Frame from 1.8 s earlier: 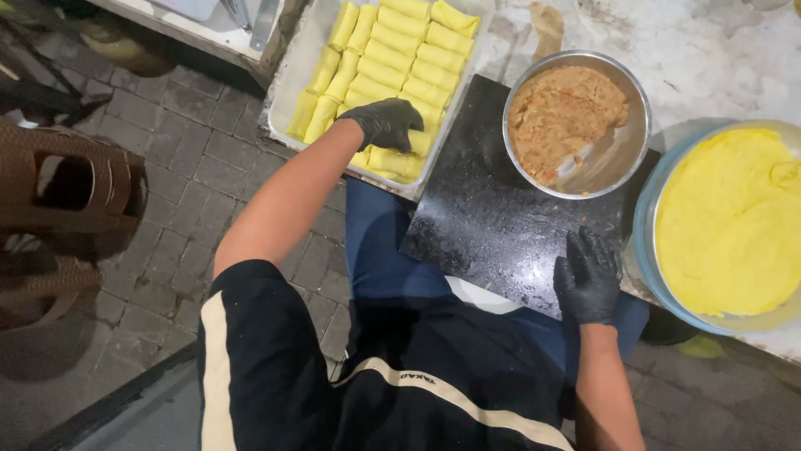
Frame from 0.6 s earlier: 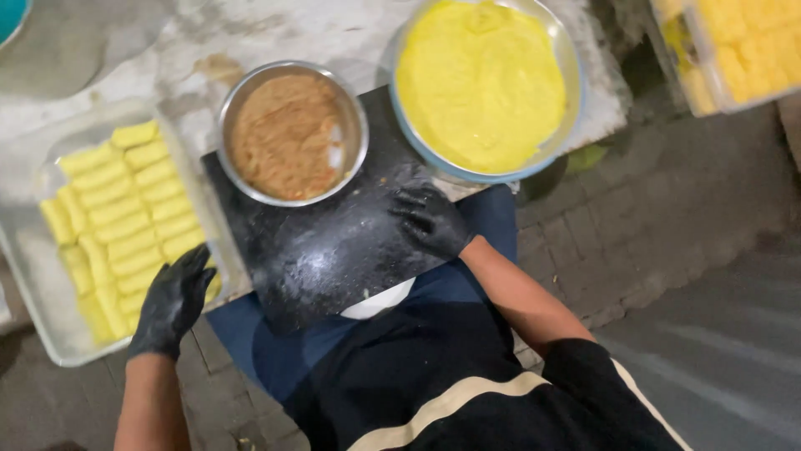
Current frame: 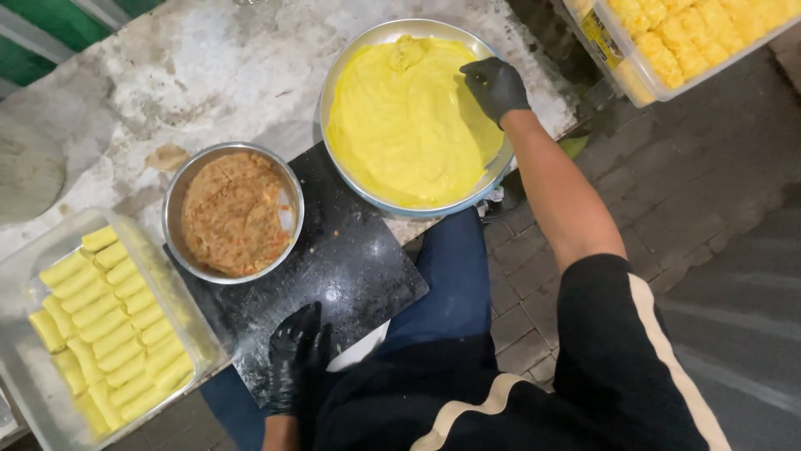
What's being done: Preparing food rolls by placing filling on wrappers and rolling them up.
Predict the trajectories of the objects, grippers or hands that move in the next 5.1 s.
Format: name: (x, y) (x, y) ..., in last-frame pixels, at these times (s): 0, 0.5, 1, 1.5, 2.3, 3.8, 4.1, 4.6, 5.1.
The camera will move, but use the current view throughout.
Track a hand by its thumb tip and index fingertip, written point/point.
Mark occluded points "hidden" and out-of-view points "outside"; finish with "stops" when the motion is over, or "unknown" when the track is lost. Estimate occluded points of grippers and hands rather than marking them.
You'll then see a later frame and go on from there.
thin yellow wrapper: (419, 123) (419, 123) (423, 115) (428, 117) (450, 153) (321, 335) (312, 316) (302, 315) (287, 325)
left hand: (325, 324)/(321, 305) (323, 315)/(316, 293) (325, 316)/(316, 295) (324, 319)/(315, 298) (321, 325)/(310, 306) (301, 352)/(289, 339) (277, 321)/(270, 316) (253, 330)/(240, 330) (262, 367)/(254, 363)
right hand: (469, 75)/(462, 69) (458, 70)/(459, 74) (457, 78)/(455, 80) (450, 85)/(449, 81) (457, 134)/(454, 118) (297, 337)/(289, 324) (261, 325)/(254, 316) (248, 304)/(241, 299) (292, 318)/(267, 304)

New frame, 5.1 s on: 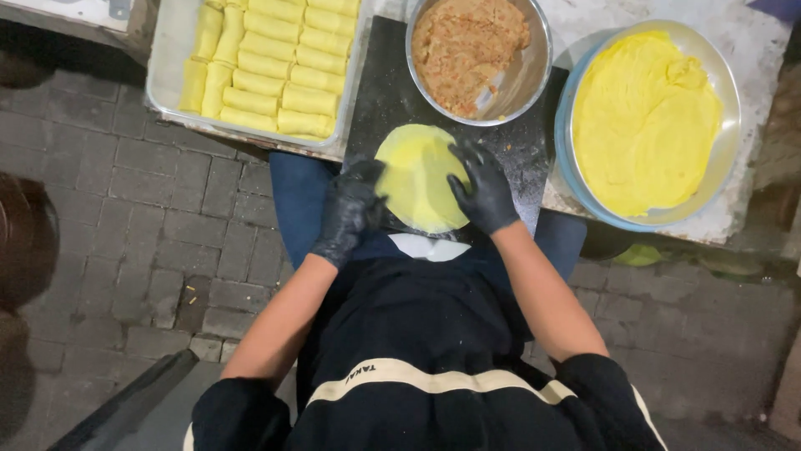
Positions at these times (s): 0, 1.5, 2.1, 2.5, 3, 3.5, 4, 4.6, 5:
thin yellow wrapper: (422, 177) (439, 165) stops
portion of orange-brown filling: hidden hidden (464, 104) (462, 101) (461, 100) (490, 96) (433, 190) (421, 199) (415, 200)
left hand: (390, 188)/(387, 180) (443, 113)/(426, 74) (441, 114)/(426, 78) (442, 108)/(428, 73) (443, 110)/(427, 76) (442, 116)/(427, 82) (412, 188)/(427, 178) (410, 213)/(409, 196) (427, 209)/(427, 183)
right hand: (450, 176)/(451, 147) (491, 108)/(488, 84) (483, 108)/(467, 100) (452, 119)/(458, 93) (452, 116)/(451, 92) (489, 93)/(486, 80) (434, 202)/(432, 177) (426, 216)/(431, 196) (418, 210)/(424, 199)

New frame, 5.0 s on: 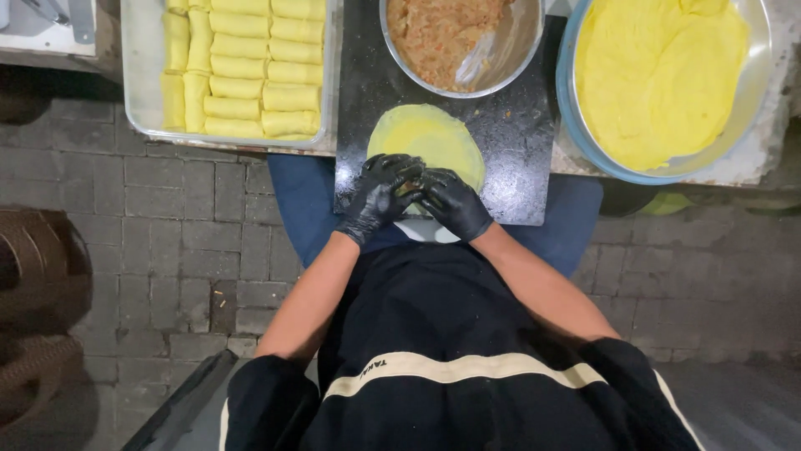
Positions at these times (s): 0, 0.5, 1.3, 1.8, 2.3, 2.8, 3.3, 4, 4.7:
portion of orange-brown filling: (411, 187) (421, 189) (431, 188) stops
small pinch of orange-brown filling: hidden hidden hidden hidden (449, 70) (452, 72) (452, 165) (439, 184) hidden
left hand: (425, 194)/(421, 168) (423, 201)/(425, 169) (425, 194)/(422, 177) (406, 189)/(413, 169) (416, 205)/(418, 195) (415, 206)/(415, 188) (409, 195)/(411, 181) (428, 202)/(426, 190) (426, 202)/(431, 175)
right hand: (415, 198)/(418, 185) (431, 196)/(435, 181) (455, 185)/(450, 169) (463, 91)/(453, 69) (462, 94)/(447, 79) (463, 85)/(460, 68) (463, 166)/(455, 150) (445, 189)/(446, 169) (501, 44)/(491, 49)

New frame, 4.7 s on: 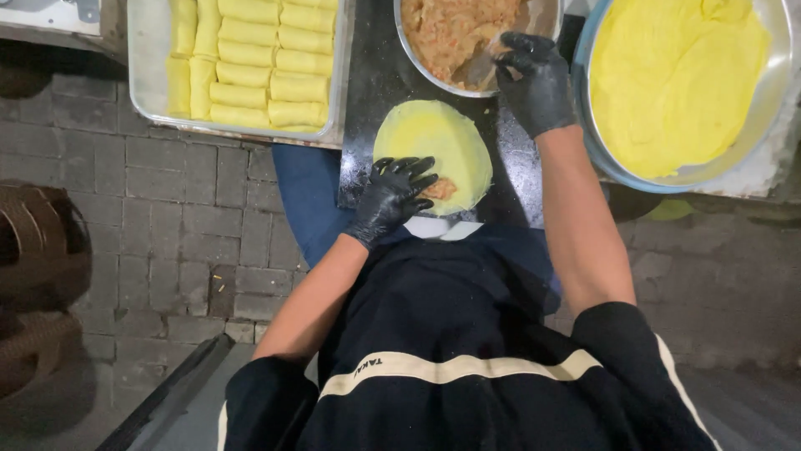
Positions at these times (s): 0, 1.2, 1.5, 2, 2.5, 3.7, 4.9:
left hand: (431, 206)/(438, 179) (413, 201)/(408, 191) (404, 208)/(393, 202) (398, 204)/(400, 194) (414, 213)/(407, 215) (411, 170)/(395, 162) (426, 190)/(428, 162)
right hand: (517, 53)/(507, 58) (453, 204)/(459, 189) (456, 196)/(459, 188) (457, 200)/(461, 195) (442, 217)/(448, 209) (449, 171)/(450, 164) (443, 194)/(447, 172)

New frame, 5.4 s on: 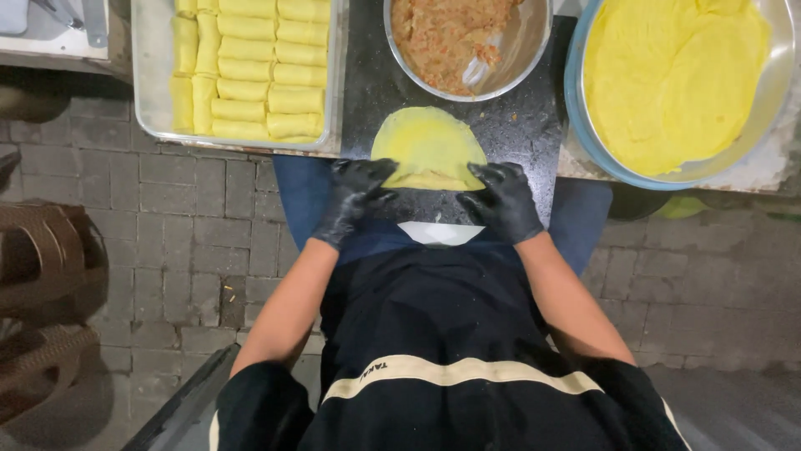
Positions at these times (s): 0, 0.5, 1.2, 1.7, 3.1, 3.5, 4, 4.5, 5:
thin yellow wrapper: (428, 149) (428, 149) (412, 148) (412, 146) (425, 148) (423, 143) stops
left hand: (402, 193)/(401, 164) (379, 187)/(373, 185) (374, 185)/(375, 181) (379, 188)/(377, 185) (410, 192)/(417, 182) (416, 190)/(417, 184) (419, 204)/(416, 190) (417, 192)/(422, 179) (416, 162)/(422, 147)
right hand: (460, 194)/(466, 171) (481, 183)/(485, 178) (424, 202)/(427, 190) (422, 188)/(424, 178) (428, 195)/(430, 177) (415, 196)/(411, 173) (416, 192)/(416, 168) (413, 187)/(415, 166) (425, 159)/(433, 128)

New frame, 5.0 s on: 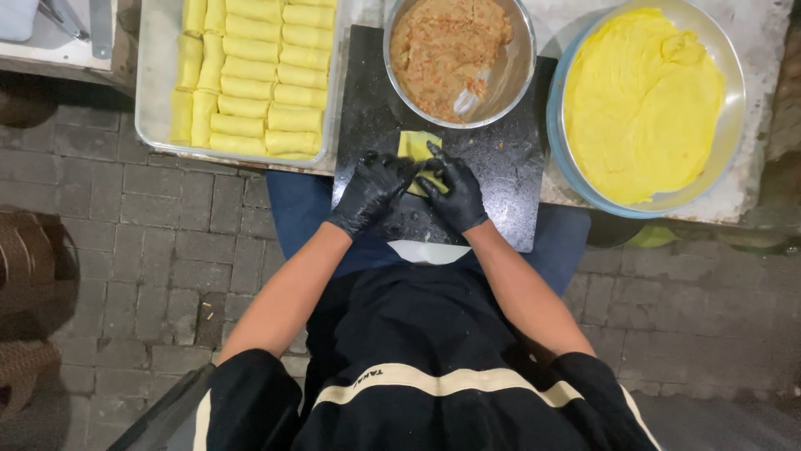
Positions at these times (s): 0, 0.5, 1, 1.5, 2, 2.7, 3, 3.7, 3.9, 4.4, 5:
thin yellow wrapper: (422, 160) (422, 164) (421, 162) (421, 158) (420, 156) (422, 152) (424, 152) (422, 156) (421, 149) (423, 142) (430, 145)
left hand: (410, 182)/(416, 168) (404, 185)/(392, 152) (411, 189)/(411, 168) (411, 164)/(407, 148) (409, 172)/(408, 148) (413, 145)/(405, 128) (411, 164)/(411, 135) (418, 165)/(402, 134) (415, 152)/(401, 127) (411, 123)/(393, 111) (418, 153)/(414, 128)
right hand: (419, 179)/(428, 151) (430, 200)/(449, 176) (425, 187)/(431, 175) (421, 181)/(430, 168) (421, 168)/(428, 156) (422, 168)/(428, 153) (423, 159)/(433, 142) (421, 169)/(433, 144) (427, 158)/(438, 140) (445, 141)/(454, 134) (423, 153)/(432, 135)

